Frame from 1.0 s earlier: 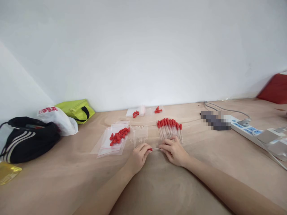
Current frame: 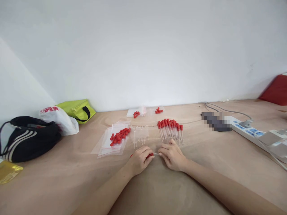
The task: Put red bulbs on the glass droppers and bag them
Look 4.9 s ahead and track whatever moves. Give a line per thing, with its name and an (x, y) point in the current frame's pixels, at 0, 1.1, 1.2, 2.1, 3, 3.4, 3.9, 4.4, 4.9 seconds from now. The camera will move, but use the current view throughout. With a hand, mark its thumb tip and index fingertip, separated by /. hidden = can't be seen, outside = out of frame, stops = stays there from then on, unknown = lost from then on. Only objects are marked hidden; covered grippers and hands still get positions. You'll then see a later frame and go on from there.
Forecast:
red rubber bulb: (150, 155) (150, 129) stops
glass dropper tube: (157, 153) hidden hidden hidden (155, 138) stops
red rubber bulb: (132, 156) (135, 154) (135, 154) (133, 154) (146, 147) (151, 148) (150, 147) (151, 151) (150, 153)
glass dropper tube: hidden hidden hidden (153, 127) (164, 141) (160, 148) (159, 146) (158, 150) (157, 151)
left hand: (154, 156)/(154, 157) (141, 151)/(142, 147) (140, 151)/(140, 148) (138, 152)/(135, 154) (147, 149)/(148, 148) (151, 150)/(153, 148) (151, 149)/(153, 148) (153, 152)/(153, 153) (153, 153)/(152, 156)
right hand: (161, 152)/(161, 157) (150, 131)/(151, 132) (149, 133)/(150, 133) (156, 131)/(157, 130) (169, 142)/(165, 139) (169, 149)/(161, 148) (167, 148)/(160, 147) (166, 147)/(158, 149) (165, 152)/(159, 152)

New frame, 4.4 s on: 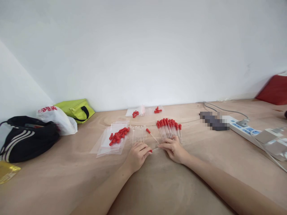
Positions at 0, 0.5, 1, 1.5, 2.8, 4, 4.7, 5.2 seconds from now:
red rubber bulb: (150, 150) (149, 152) (150, 151) (155, 126) hidden hidden hidden hidden
glass dropper tube: (157, 149) (156, 151) (156, 150) (158, 130) hidden hidden hidden hidden
red rubber bulb: hidden hidden hidden hidden hidden (144, 142) (147, 146) (150, 151)
glass dropper tube: hidden hidden hidden hidden hidden (165, 141) (156, 146) (156, 149)
pile of red rubber bulbs: (118, 136) (118, 136) (118, 136) (118, 136) (128, 133) (131, 136) stops
left hand: (152, 151)/(152, 152) (152, 152)/(151, 155) (152, 151)/(152, 153) (140, 143)/(138, 140) (135, 133)/(133, 129) (142, 141)/(142, 138) (148, 147)/(149, 144) (151, 151)/(153, 153)
right hand: (164, 146)/(157, 148) (164, 151)/(158, 152) (160, 151)/(159, 153) (158, 131)/(159, 130) (150, 131)/(153, 133) (168, 143)/(163, 141) (163, 148)/(159, 148) (164, 148)/(157, 149)

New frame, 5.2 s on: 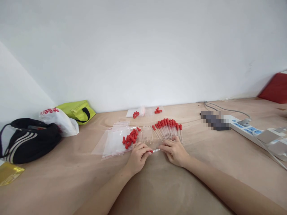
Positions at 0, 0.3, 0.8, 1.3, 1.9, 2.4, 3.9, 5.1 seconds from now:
red rubber bulb: (150, 151) (150, 153) (150, 154) (156, 126) hidden hidden hidden hidden
red rubber bulb: hidden hidden hidden hidden hidden (130, 141) (157, 158) (149, 152)
glass dropper tube: hidden hidden hidden hidden hidden (161, 133) (157, 149) (156, 150)
left hand: (151, 151)/(153, 153) (153, 153)/(154, 154) (153, 153)/(154, 154) (145, 147)/(141, 145) (141, 143)/(136, 144) (134, 139)/(131, 138) (155, 156)/(158, 157) (152, 152)/(152, 155)
right hand: (165, 149)/(158, 150) (163, 151)/(160, 154) (159, 152)/(157, 156) (160, 131)/(160, 130) (157, 132)/(158, 133) (163, 136)/(165, 138) (165, 148)/(160, 149) (167, 149)/(159, 150)

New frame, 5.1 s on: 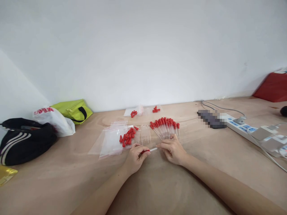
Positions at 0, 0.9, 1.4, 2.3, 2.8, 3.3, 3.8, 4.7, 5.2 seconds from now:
red rubber bulb: (146, 152) (148, 139) (155, 123) hidden hidden hidden hidden hidden hidden
glass dropper tube: (154, 149) (155, 141) hidden hidden hidden hidden hidden hidden hidden
red rubber bulb: hidden hidden hidden (128, 139) (144, 145) (148, 149) (149, 152) (149, 156) (150, 143)
glass dropper tube: hidden hidden hidden (147, 134) (162, 142) (156, 149) (156, 151) (155, 155) (158, 145)
left hand: (150, 151)/(149, 154) (146, 146)/(144, 139) (143, 147)/(141, 145) (130, 137)/(128, 136) (140, 147)/(141, 147) (149, 150)/(150, 151) (151, 152)/(151, 155) (152, 156)/(151, 158) (146, 148)/(147, 142)
right hand: (164, 148)/(157, 149) (159, 143)/(159, 145) (159, 127)/(160, 128) (149, 133)/(151, 136) (164, 144)/(163, 145) (162, 151)/(158, 151) (162, 150)/(156, 150) (159, 154)/(156, 158) (160, 146)/(159, 147)

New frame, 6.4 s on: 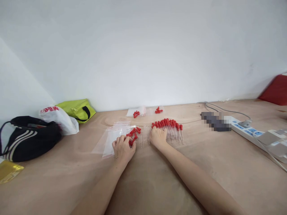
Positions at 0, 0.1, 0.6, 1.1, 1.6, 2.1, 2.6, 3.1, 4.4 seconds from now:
red rubber bulb: (131, 143) (131, 143) (150, 146) (151, 147) (153, 153) (150, 155) (151, 154) (165, 126) hidden
glass dropper tube: (149, 135) (149, 135) (163, 145) (158, 147) (158, 152) (158, 153) (157, 153) hidden hidden
left hand: (134, 142)/(132, 142) (132, 141)/(132, 142) (146, 147)/(147, 148) (150, 148)/(153, 147) (154, 153)/(155, 156) (154, 154)/(154, 156) (154, 153)/(154, 156) (141, 143)/(139, 139) (145, 154)/(147, 151)
right hand: (154, 133)/(154, 133) (155, 134)/(154, 134) (168, 148)/(163, 146) (165, 150)/(161, 150) (165, 150)/(160, 152) (164, 153)/(161, 155) (159, 153)/(158, 156) (164, 128)/(164, 128) (163, 143)/(164, 143)

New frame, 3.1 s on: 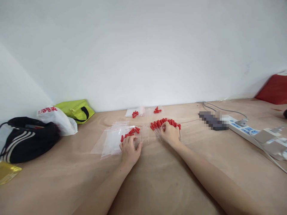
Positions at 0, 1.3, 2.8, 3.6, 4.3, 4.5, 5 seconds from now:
red rubber bulb: hidden (147, 151) (150, 155) (149, 150) (156, 124) hidden hidden
glass dropper tube: hidden (158, 139) (157, 154) (155, 150) hidden hidden hidden
red rubber bulb: hidden hidden hidden hidden hidden (129, 140) (137, 141)
left hand: (140, 143)/(137, 139) (144, 154)/(146, 151) (153, 155)/(153, 157) (150, 150)/(152, 150) (131, 139)/(129, 139) (129, 139)/(128, 140) (137, 142)/(135, 143)
right hand: (163, 128)/(163, 128) (161, 142)/(162, 143) (162, 153)/(160, 156) (160, 151)/(158, 153) (155, 128)/(157, 129) (148, 132)/(150, 134) (148, 132)/(150, 133)

